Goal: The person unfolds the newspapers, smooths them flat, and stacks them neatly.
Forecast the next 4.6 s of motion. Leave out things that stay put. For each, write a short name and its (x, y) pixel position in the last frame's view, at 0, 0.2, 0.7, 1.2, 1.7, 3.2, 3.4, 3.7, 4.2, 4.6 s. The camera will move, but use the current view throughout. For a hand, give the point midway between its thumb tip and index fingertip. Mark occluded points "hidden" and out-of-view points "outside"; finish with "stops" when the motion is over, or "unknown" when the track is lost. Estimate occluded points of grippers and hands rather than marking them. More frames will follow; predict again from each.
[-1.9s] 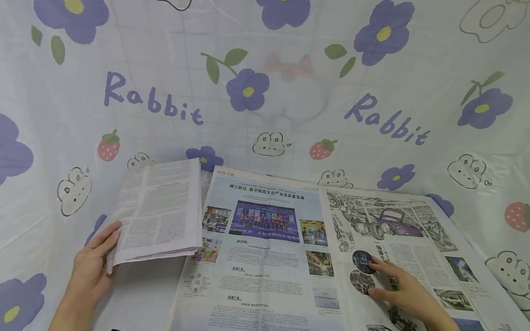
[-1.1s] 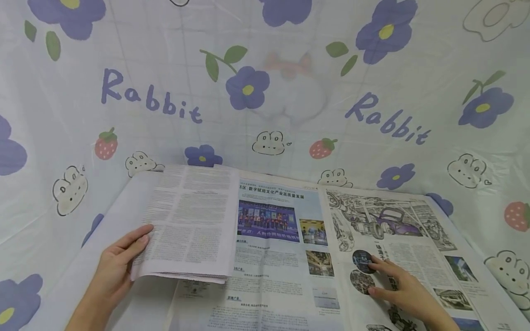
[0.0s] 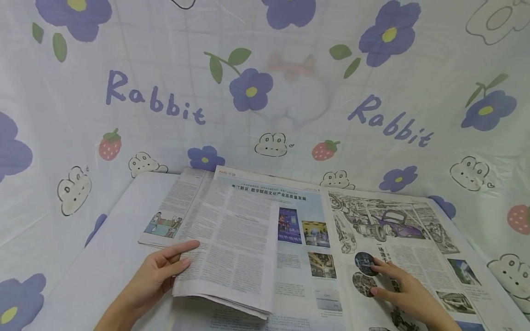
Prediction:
text-heavy gray newspaper: (233, 248) (234, 254) (254, 267) (260, 269) (267, 266) (267, 267) (268, 266) (271, 264) (268, 264) (266, 265)
left hand: (207, 244) (210, 247) (229, 264) (236, 273) (240, 270) (233, 260) (235, 258) (284, 276) (294, 277) (291, 282)
right hand: (364, 266) (363, 266) (363, 265) (356, 262) (311, 267) (304, 267) (304, 269) (305, 268) (302, 270) (299, 273)

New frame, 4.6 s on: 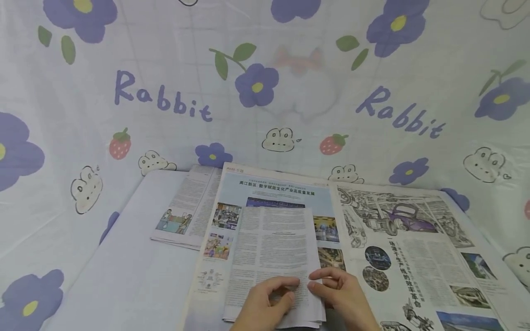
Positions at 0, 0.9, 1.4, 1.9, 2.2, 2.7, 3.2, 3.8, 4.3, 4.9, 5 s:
text-heavy gray newspaper: (276, 260) (271, 262) (270, 262) (269, 262) (267, 261) (265, 260) (268, 260) (269, 260) (276, 261) (282, 260) (282, 260)
left hand: (301, 277) (298, 274) (298, 275) (298, 276) (299, 271) (295, 262) (298, 273) (297, 273) (294, 271) (293, 267) (293, 267)
right hand: (309, 268) (310, 266) (310, 270) (306, 269) (302, 265) (297, 274) (298, 274) (299, 279) (305, 277) (310, 276) (310, 276)

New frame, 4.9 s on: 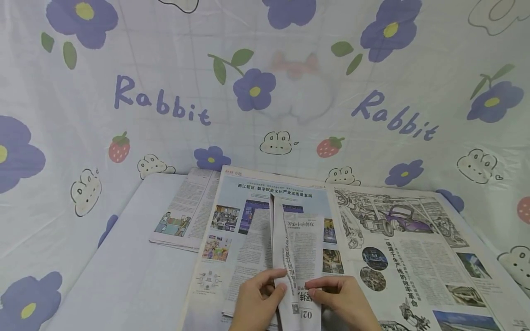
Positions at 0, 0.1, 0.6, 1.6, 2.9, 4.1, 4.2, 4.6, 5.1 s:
text-heavy gray newspaper: (280, 261) (280, 261) (286, 262) (301, 261) stops
left hand: (291, 267) (291, 268) (291, 267) (266, 256) (231, 252) (230, 260) (230, 261) (230, 265) (229, 259)
right hand: (308, 276) (308, 276) (314, 274) (342, 262) (366, 265) stops

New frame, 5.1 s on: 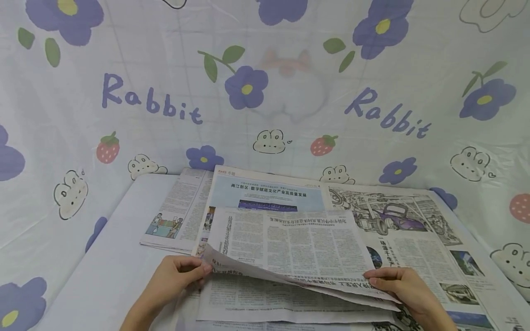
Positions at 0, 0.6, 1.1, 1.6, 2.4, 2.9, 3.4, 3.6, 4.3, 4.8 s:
text-heavy gray newspaper: (291, 262) (290, 261) (286, 260) (285, 259) (286, 263) (289, 268) (290, 267) (292, 261) (292, 247) (290, 248)
left hand: (221, 260) (220, 252) (217, 248) (214, 243) (215, 244) (217, 241) (209, 232) (207, 224) (219, 199) (226, 191)
right hand: (361, 267) (367, 255) (369, 256) (364, 254) (366, 259) (374, 258) (399, 248) (405, 238) (380, 199) (372, 210)

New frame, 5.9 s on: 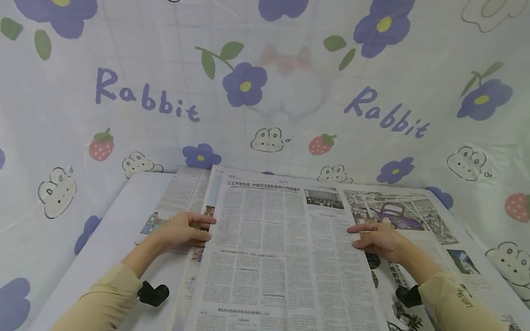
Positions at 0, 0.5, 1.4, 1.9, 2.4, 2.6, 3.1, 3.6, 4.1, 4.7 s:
left hand: (224, 223) (222, 224) (221, 224) (221, 223) (286, 246) (332, 263) (357, 262) (351, 263) (349, 271) (350, 279)
right hand: (346, 229) (346, 230) (344, 231) (357, 265) (373, 270) (371, 265) (356, 264) (353, 262) (351, 263) (351, 267)

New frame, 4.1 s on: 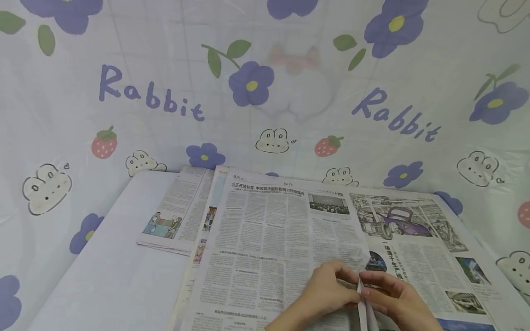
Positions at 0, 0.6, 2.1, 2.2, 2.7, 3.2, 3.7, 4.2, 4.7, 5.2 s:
text-heavy gray newspaper: (285, 254) (282, 255) (285, 255) (285, 255) (292, 256) (301, 257) stops
left hand: (356, 278) (357, 286) (351, 274) (352, 273) (354, 265) (333, 247) (311, 236) (298, 234) (293, 233) (287, 234)
right hand: (357, 269) (358, 273) (361, 278) (363, 279) (369, 279) (371, 280) stops

